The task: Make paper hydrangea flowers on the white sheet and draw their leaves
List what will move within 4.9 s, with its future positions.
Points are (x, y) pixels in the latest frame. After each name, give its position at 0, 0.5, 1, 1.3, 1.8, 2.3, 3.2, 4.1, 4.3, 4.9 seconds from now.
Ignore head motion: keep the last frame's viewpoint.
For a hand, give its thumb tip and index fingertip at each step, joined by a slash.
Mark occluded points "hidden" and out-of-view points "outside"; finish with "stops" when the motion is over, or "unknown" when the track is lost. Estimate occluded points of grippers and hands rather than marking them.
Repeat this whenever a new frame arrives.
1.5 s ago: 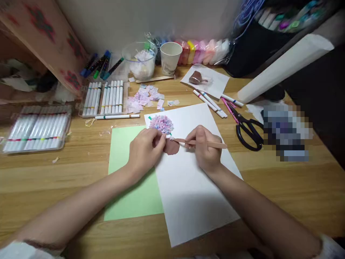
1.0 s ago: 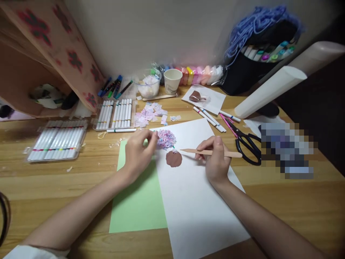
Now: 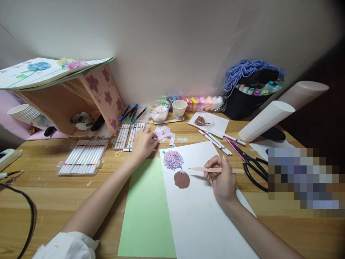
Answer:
pointed wooden craft stick: (217, 170) (217, 170) (224, 173) (217, 171) (212, 171) (210, 169) (209, 169) (208, 170) (213, 170) (216, 169)
small lilac paper scrap: hidden (157, 134) (189, 170) (188, 173) (186, 172) stops
left hand: (158, 140)/(157, 140) (158, 133)/(156, 137) (188, 163)/(187, 167) (188, 166)/(187, 171) (187, 165)/(185, 170) (195, 190)/(187, 192) (185, 209)/(190, 202) (186, 210)/(191, 203) (186, 210)/(191, 203) (180, 196)/(183, 196)
right hand: (223, 155)/(209, 168) (223, 155)/(210, 168) (231, 156)/(216, 171) (220, 154)/(208, 170) (214, 156)/(203, 170) (211, 155)/(202, 169) (208, 155)/(200, 169) (209, 156)/(200, 170) (214, 156)/(203, 169) (222, 156)/(206, 167)

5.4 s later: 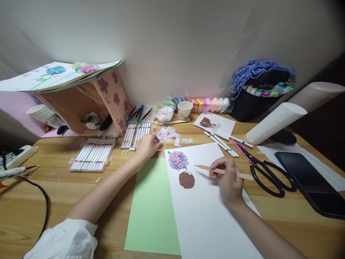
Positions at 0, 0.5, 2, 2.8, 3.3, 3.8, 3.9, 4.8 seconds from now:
pointed wooden craft stick: (223, 172) (223, 172) (217, 179) (214, 183) (212, 177) (219, 181) (219, 181) (214, 181)
small lilac paper scrap: hidden (162, 145) (187, 173) (187, 174) (187, 172) (187, 172) (187, 172) hidden
left hand: (161, 143)/(158, 144) (162, 143)/(159, 144) (183, 170)/(181, 173) (187, 170)/(184, 173) (180, 166)/(178, 178) (178, 162)/(175, 162) (181, 160)/(177, 160) (184, 166)/(181, 170)
right hand: (229, 158)/(213, 169) (230, 159)/(214, 169) (213, 167)/(203, 179) (209, 170)/(201, 183) (207, 164)/(201, 177) (217, 168)/(205, 178) (218, 168)/(205, 179) (212, 170)/(200, 180)

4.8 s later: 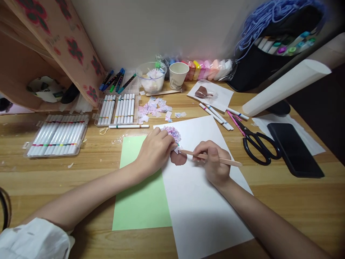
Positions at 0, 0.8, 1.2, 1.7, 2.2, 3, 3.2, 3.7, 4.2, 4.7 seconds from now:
pointed wooden craft stick: (209, 158) (199, 140) (195, 140) (189, 136) (197, 139) (192, 142) (193, 143) (224, 149) (222, 148) (207, 134)
left hand: (175, 142)/(171, 147) (175, 142)/(172, 145) (176, 142)/(171, 146) (170, 151)/(164, 162) (171, 153)/(165, 164) (171, 153)/(164, 164) (170, 155)/(165, 163) (171, 149)/(168, 160) (162, 153)/(162, 156) (172, 142)/(171, 147)
right hand: (209, 146)/(194, 156) (194, 125)/(187, 146) (187, 125)/(185, 146) (177, 124)/(184, 146) (193, 124)/(188, 146) (183, 129)/(185, 150) (182, 131)/(186, 151) (237, 130)/(218, 150) (232, 128)/(214, 149) (214, 112)/(201, 136)

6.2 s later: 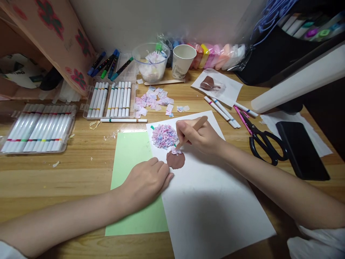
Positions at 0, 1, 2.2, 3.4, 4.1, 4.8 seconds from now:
pointed wooden craft stick: (191, 132) (226, 133) (234, 145) (223, 152) (247, 143) (233, 155)
small lilac paper scrap: hidden hidden hidden (182, 148) (195, 126) (187, 147)
left hand: (170, 174)/(162, 178) (169, 174)/(163, 179) (146, 105)/(146, 106) (178, 146)/(174, 152) (193, 123)/(192, 127) (186, 145)/(182, 149)
right hand: (177, 122)/(184, 146) (232, 108)/(217, 134) (242, 122)/(226, 147) (229, 136)/(211, 149) (256, 126)/(235, 140) (233, 139)/(218, 153)

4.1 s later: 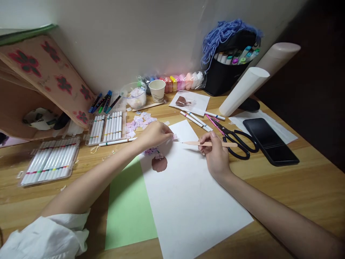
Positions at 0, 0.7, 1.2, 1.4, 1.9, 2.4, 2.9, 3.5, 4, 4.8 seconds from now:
pointed wooden craft stick: (210, 144) (199, 155) (196, 148) (189, 151) (182, 153) (185, 153) (190, 159) (186, 159) (186, 151) (185, 150)
small lilac paper scrap: (174, 137) (167, 155) (168, 157) (169, 153) (166, 158) (165, 160) (165, 159) (160, 158) stops
left hand: (171, 135)/(172, 138) (166, 154)/(165, 157) (166, 153)/(163, 158) (167, 150)/(165, 154) (163, 153)/(162, 155) (165, 158)/(163, 163) (163, 157)/(162, 160) (164, 184)/(156, 191) (160, 195)/(150, 202) (159, 188)/(146, 198)
right hand: (211, 130)/(203, 143) (194, 143)/(190, 156) (193, 143)/(184, 146) (175, 148)/(178, 152) (167, 156)/(175, 155) (173, 152)/(176, 156) (184, 146)/(183, 163) (179, 148)/(179, 163) (182, 136)/(182, 155) (187, 134)/(184, 153)

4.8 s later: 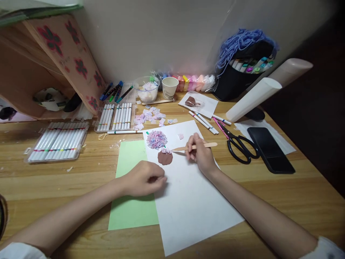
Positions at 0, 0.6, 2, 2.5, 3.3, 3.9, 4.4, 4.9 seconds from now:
pointed wooden craft stick: (194, 147) (212, 141) (199, 160) (202, 163) (192, 165) (194, 151) (200, 145) (201, 146)
small pink-lilac paper square: (181, 136) (182, 136) (170, 154) (170, 153) stops
left hand: (165, 180)/(153, 187) (183, 137)/(178, 138) (169, 154)/(165, 156) (171, 156)/(166, 159) (161, 159)/(152, 171) (159, 169)/(154, 178) (135, 127)/(134, 128) (151, 123)/(149, 121)
right hand: (198, 132)/(192, 150) (223, 128)/(211, 142) (199, 148)/(191, 166) (204, 151)/(194, 168) (184, 157)/(185, 169) (186, 136)/(188, 155) (197, 132)/(196, 148) (200, 133)/(198, 149)

